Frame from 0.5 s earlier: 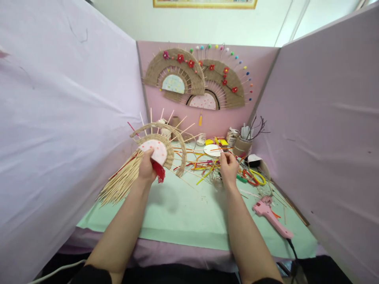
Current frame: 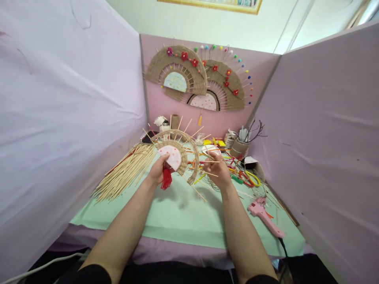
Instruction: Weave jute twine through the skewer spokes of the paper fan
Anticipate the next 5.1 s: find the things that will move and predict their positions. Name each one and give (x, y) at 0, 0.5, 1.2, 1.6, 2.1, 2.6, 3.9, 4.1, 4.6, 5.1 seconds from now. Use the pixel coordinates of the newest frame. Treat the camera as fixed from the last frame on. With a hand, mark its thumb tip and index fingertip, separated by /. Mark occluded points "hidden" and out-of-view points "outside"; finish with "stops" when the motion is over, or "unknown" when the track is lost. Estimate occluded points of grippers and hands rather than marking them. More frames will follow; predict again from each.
semicircular skewer fan with pink paper center and red tassel: (175, 151) (173, 150) (161, 146) (165, 146) (159, 145) (152, 143) (157, 147) (156, 146) (176, 156) (175, 157)
loose strand of jute twine: (210, 167) (207, 170) (208, 171) (202, 171) (203, 171) (197, 169) (198, 170) (198, 169) (198, 172) (198, 173)
left hand: (169, 155)/(172, 154) (168, 153)/(170, 153) (159, 150)/(160, 150) (161, 151)/(164, 148) (157, 150)/(158, 149) (152, 150)/(152, 148) (154, 151)/(156, 151) (154, 150)/(155, 149) (166, 155)/(168, 154) (167, 156)/(169, 154)
right hand: (216, 155)/(207, 152) (204, 164)/(201, 161) (208, 159)/(205, 159) (211, 158)/(192, 161) (206, 159)/(195, 163) (195, 163)/(195, 164) (196, 163)/(200, 168) (198, 163)/(200, 165) (194, 165)/(194, 167) (199, 163)/(200, 160)

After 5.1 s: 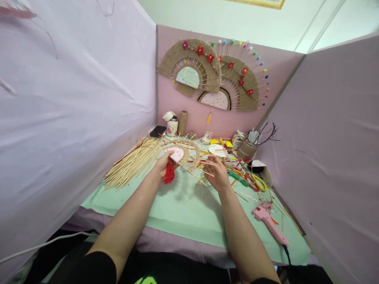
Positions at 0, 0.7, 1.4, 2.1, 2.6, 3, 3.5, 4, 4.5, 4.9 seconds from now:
semicircular skewer fan with pink paper center and red tassel: (182, 153) (193, 159) (192, 159) (196, 156) (189, 150) (186, 148) (181, 146) (185, 148) (190, 153) (192, 154)
loose strand of jute twine: (207, 170) (209, 172) (208, 174) (211, 174) (211, 174) (211, 175) (216, 170) (216, 170) (208, 173) (207, 174)
left hand: (175, 152)/(177, 150) (182, 155)/(179, 154) (198, 169)/(201, 161) (194, 160)/(202, 159) (191, 160)/(201, 161) (189, 161)/(197, 161) (184, 159)/(190, 159) (187, 162)/(193, 163) (184, 165)/(194, 160) (182, 165)/(196, 155)
right hand: (208, 161)/(209, 158) (217, 155)/(212, 160) (214, 156)/(209, 160) (214, 158)/(210, 159) (206, 165)/(207, 164) (205, 164)/(207, 167) (216, 159)/(216, 160) (216, 158)/(216, 159) (202, 165)/(201, 168) (202, 169)/(201, 169)

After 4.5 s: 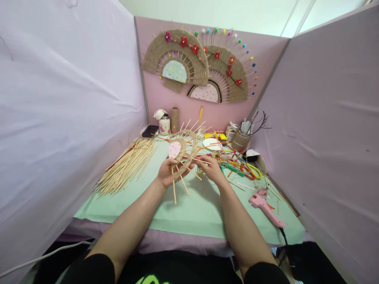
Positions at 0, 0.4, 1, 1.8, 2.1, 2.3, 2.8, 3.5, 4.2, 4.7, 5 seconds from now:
semicircular skewer fan with pink paper center and red tassel: (182, 151) (185, 151) (151, 139) (183, 153) (185, 154) (182, 151) (181, 151) (188, 156) (190, 158) (194, 163) (194, 167)
loose strand of jute twine: (203, 169) (202, 170) (224, 170) (211, 171) (212, 173) (214, 172) (220, 168) (216, 169) (225, 166) (227, 168) (221, 163)
left hand: (178, 164)/(186, 157) (175, 164)/(189, 152) (150, 152)/(156, 132) (177, 168)/(194, 159) (180, 170)/(195, 161) (178, 168)/(192, 158) (175, 169)/(189, 161) (178, 176)/(192, 169) (179, 176)/(192, 171) (178, 181)/(191, 179) (179, 186)/(193, 183)
right hand: (196, 161)/(196, 164) (197, 165)/(195, 165) (270, 155)/(261, 157) (205, 156)/(204, 160) (207, 154)/(206, 159) (210, 154)/(210, 155) (226, 152)/(228, 149) (215, 152)/(217, 151) (230, 150)/(233, 148) (233, 153)/(233, 149) (215, 154)/(217, 152)

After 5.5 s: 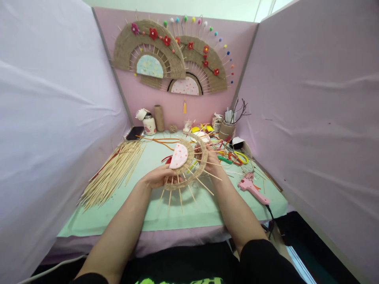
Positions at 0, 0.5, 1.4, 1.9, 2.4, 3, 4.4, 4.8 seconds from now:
semicircular skewer fan with pink paper center and red tassel: (187, 160) (185, 174) (193, 175) (173, 184) (169, 188) (168, 192) (172, 201) (169, 201)
loose strand of jute twine: (207, 157) (201, 168) (203, 164) (202, 168) (203, 171) (203, 172) (202, 170) (198, 174)
left hand: (177, 175)/(182, 172) (178, 167)/(174, 173) (186, 157)/(180, 150) (177, 158)/(180, 157) (175, 164)/(177, 163) (177, 167)/(181, 165) (177, 174)/(187, 167) (175, 175)/(185, 167)
right hand: (196, 147)/(200, 145) (193, 149)/(197, 148) (193, 147)/(193, 148) (193, 151)/(195, 147) (204, 149)/(203, 146) (193, 157)/(194, 153) (193, 150)/(191, 151) (186, 163)/(186, 165)

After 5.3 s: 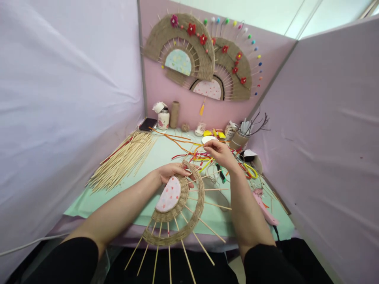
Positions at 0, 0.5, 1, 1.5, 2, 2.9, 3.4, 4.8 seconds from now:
semicircular skewer fan with pink paper center and red tassel: (178, 201) (177, 201) (184, 200) (188, 206) (188, 207) (187, 205) (185, 204) (177, 193)
loose strand of jute twine: (211, 162) (191, 154) (190, 156) (199, 157) (211, 164) (211, 178) (211, 178) (212, 184)
left hand: (189, 175)/(199, 169) (187, 174)/(198, 169) (191, 158)/(199, 164) (197, 165)/(203, 167) (198, 167)/(202, 168) (198, 169)/(194, 161) (195, 160)/(195, 162) (181, 151)/(187, 150)
right hand: (205, 148)/(204, 148) (184, 151)/(186, 153) (184, 154)/(186, 154) (198, 145)/(198, 147) (210, 150)/(209, 150) (206, 171)/(204, 170) (207, 172)/(205, 169) (206, 163)/(198, 172)

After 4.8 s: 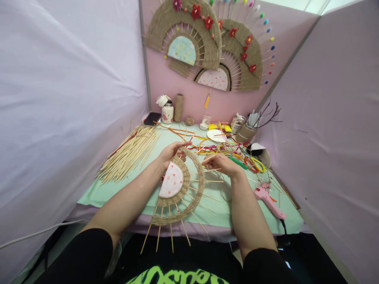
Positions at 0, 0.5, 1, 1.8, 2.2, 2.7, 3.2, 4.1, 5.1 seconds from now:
semicircular skewer fan with pink paper center and red tassel: (182, 185) (185, 183) (185, 180) (181, 170) (184, 165) (181, 162) (180, 160) (180, 156) (196, 148)
loose strand of jute twine: (217, 177) (219, 175) (219, 174) (219, 160) (212, 165) (212, 162) (218, 158) (209, 160) (216, 161)
left hand: (186, 144)/(191, 142) (190, 153)/(195, 152) (187, 149)/(196, 142) (178, 140)/(184, 131) (173, 135)/(177, 126) (169, 132)/(174, 123) (168, 132)/(172, 123) (163, 130)/(168, 122) (177, 137)/(188, 153)
right hand: (211, 156)/(203, 165) (208, 155)/(207, 161) (221, 148)/(208, 159) (231, 142)/(224, 147) (222, 143)/(207, 153) (222, 143)/(209, 151) (225, 141)/(218, 144) (211, 146)/(205, 156) (216, 146)/(218, 152)

